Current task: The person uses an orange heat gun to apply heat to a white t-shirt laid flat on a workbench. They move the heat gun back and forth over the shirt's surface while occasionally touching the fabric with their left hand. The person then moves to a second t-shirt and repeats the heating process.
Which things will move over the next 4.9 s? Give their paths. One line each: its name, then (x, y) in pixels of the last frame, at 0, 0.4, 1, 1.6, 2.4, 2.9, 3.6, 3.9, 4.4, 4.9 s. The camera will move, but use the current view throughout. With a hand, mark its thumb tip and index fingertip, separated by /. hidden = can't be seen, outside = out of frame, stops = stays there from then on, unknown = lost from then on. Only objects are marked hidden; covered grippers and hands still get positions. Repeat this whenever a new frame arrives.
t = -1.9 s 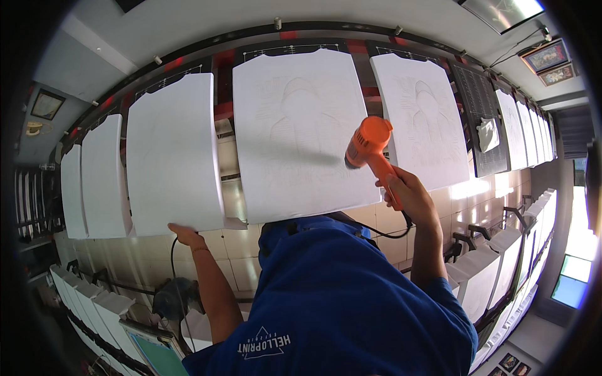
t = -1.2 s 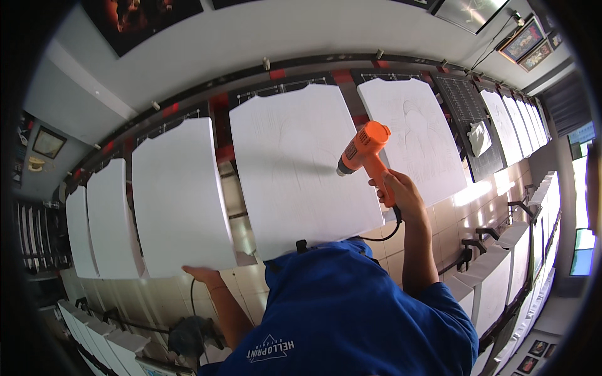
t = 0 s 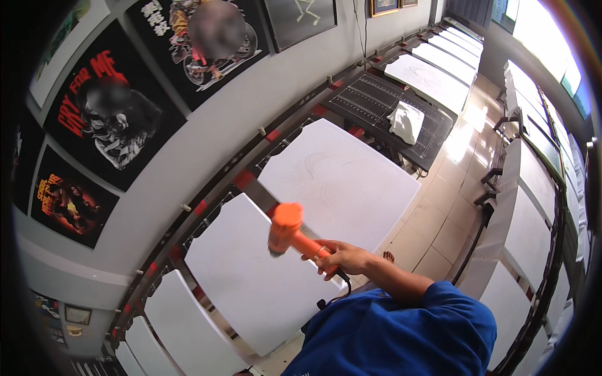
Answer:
orange heat gun: (290, 231) (370, 159) (292, 133) (291, 140) (291, 155) (284, 162) (295, 168) (291, 176) (302, 149) (297, 134)
black power cord: (270, 364) (298, 348) (310, 349) (301, 351) outside (306, 363) (350, 275) (320, 283) (311, 281) (308, 270)
left hand: (230, 363)/(237, 360) (290, 336)/(303, 326) (294, 338)/(303, 326) (292, 342)/(294, 334) outside (304, 362)/(309, 354) (353, 251)/(341, 240) (318, 258)/(313, 249) (295, 251)/(294, 247) (295, 233)/(282, 225)
right hand: (319, 263)/(308, 248) (390, 183)/(379, 187) (311, 135)/(319, 144) (311, 145)/(316, 150) (318, 155)/(325, 159) (312, 159)/(318, 163) (321, 165)/(328, 169) (322, 175)/(328, 177) (330, 155)/(336, 160) (319, 140)/(326, 146)

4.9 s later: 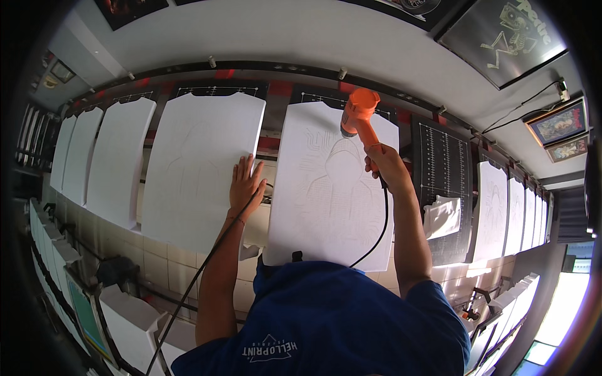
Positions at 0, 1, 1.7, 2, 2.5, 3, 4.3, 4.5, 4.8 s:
orange heat gun: (360, 116) (387, 133) (394, 127) (402, 130) (409, 138) (404, 152) (326, 144) (314, 146) (326, 149)
black power cord: (237, 218) (238, 214) (238, 213) (238, 213) (236, 215) (233, 217) (235, 277) stops
left hand: (262, 180)/(261, 162) (256, 178)/(256, 171) (255, 177)/(255, 172) (255, 178)/(255, 173) (256, 177)/(255, 174) (255, 178)/(255, 174) (247, 239)/(238, 221) stops
right hand: (369, 146)/(368, 156) (399, 163)/(396, 171) (400, 156)/(397, 164) (407, 158)/(402, 165) (411, 170)/(407, 176) (410, 184)/(405, 191) (338, 183)/(338, 190) (330, 185)/(331, 192) (341, 188)/(341, 195)

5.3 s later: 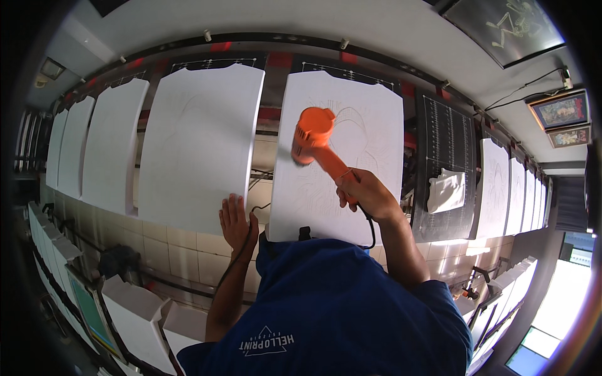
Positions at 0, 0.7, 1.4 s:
orange heat gun: (314, 137) (416, 153) (376, 149)
right hand: (339, 179)/(338, 186) (417, 184)/(410, 188) (388, 190)/(381, 195)

